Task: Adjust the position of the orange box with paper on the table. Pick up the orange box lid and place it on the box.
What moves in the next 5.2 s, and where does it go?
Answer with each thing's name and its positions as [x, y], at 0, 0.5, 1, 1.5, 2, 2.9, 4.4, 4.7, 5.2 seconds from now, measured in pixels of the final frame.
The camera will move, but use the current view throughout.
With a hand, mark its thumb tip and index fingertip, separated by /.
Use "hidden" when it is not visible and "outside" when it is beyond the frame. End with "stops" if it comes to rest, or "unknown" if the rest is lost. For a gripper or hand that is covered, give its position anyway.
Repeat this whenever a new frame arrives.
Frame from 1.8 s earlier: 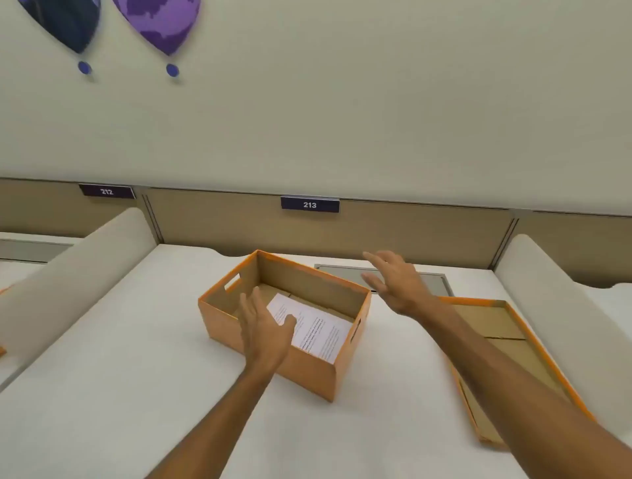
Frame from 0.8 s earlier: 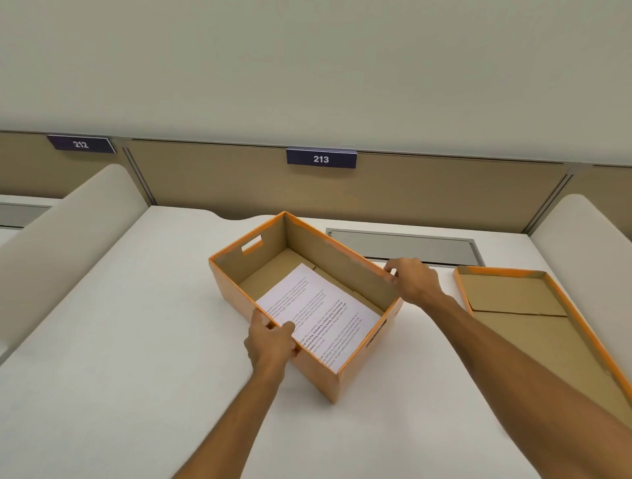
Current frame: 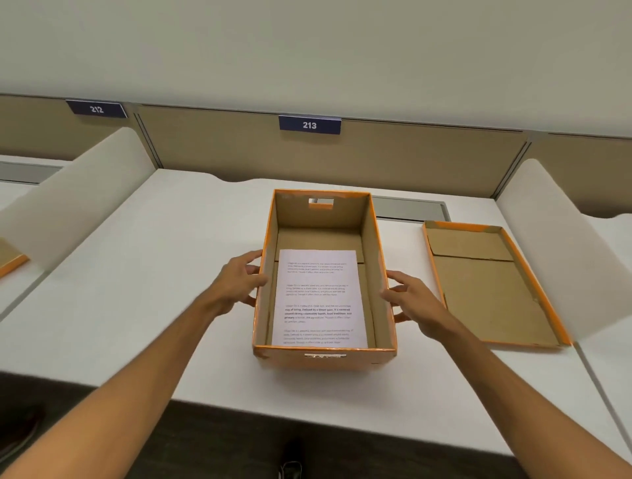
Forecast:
orange cardboard box: [323, 281] [315, 291] [313, 295] [308, 293] stops
orange box lid: [487, 282] [487, 282] [487, 282] [487, 282] [481, 286] [467, 238] [361, 213] [330, 250] [321, 270]
left hand: [269, 280]/[266, 252] [265, 277]/[273, 256] [282, 264]/[267, 237] [443, 279]/[441, 264] [460, 321]/[449, 317] [484, 229]/[471, 231] [312, 237]/[302, 227] [274, 260]/[268, 262] [260, 283]/[257, 282]
right hand: [380, 291]/[378, 271] [372, 301]/[375, 282] [397, 291]/[395, 293] [484, 315]/[479, 313] [499, 351]/[488, 342] [485, 271]/[486, 256] [424, 234]/[428, 233] [385, 274]/[391, 273] [371, 302]/[378, 297]

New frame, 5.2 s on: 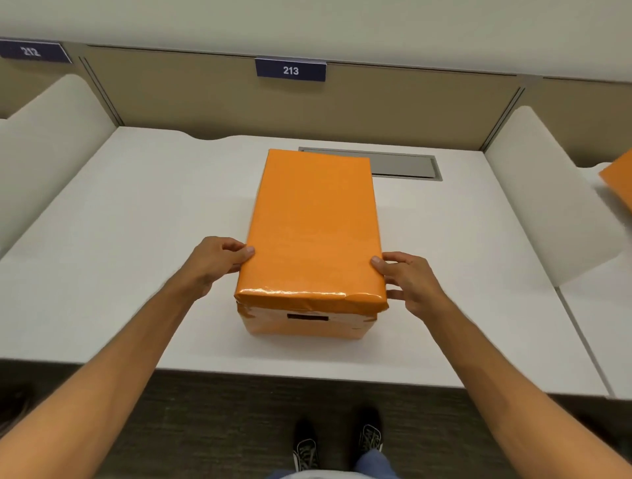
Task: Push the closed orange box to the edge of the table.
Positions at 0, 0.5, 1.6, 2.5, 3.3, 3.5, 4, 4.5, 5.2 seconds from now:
orange cardboard box: [307, 324] [307, 324] [307, 324] [304, 322] [301, 302] [288, 289] [199, 245] [101, 197] [91, 190]
orange box lid: [314, 230] [314, 234] [312, 241] [310, 239] [294, 218] [276, 205] [198, 171] [119, 135] [107, 135]
left hand: [253, 247]/[249, 246] [250, 256]/[247, 253] [263, 184]/[260, 186] [262, 222]/[252, 212] [254, 223]/[231, 206] [233, 210]/[211, 196] [148, 171]/[135, 161] [74, 137]/[71, 127] [65, 136]/[66, 125]
right hand: [372, 259]/[377, 254] [370, 271]/[373, 264] [359, 197]/[363, 191] [360, 222]/[371, 214] [340, 217]/[346, 214] [323, 202]/[329, 199] [242, 169]/[255, 169] [152, 135]/[176, 141] [133, 134]/[156, 140]

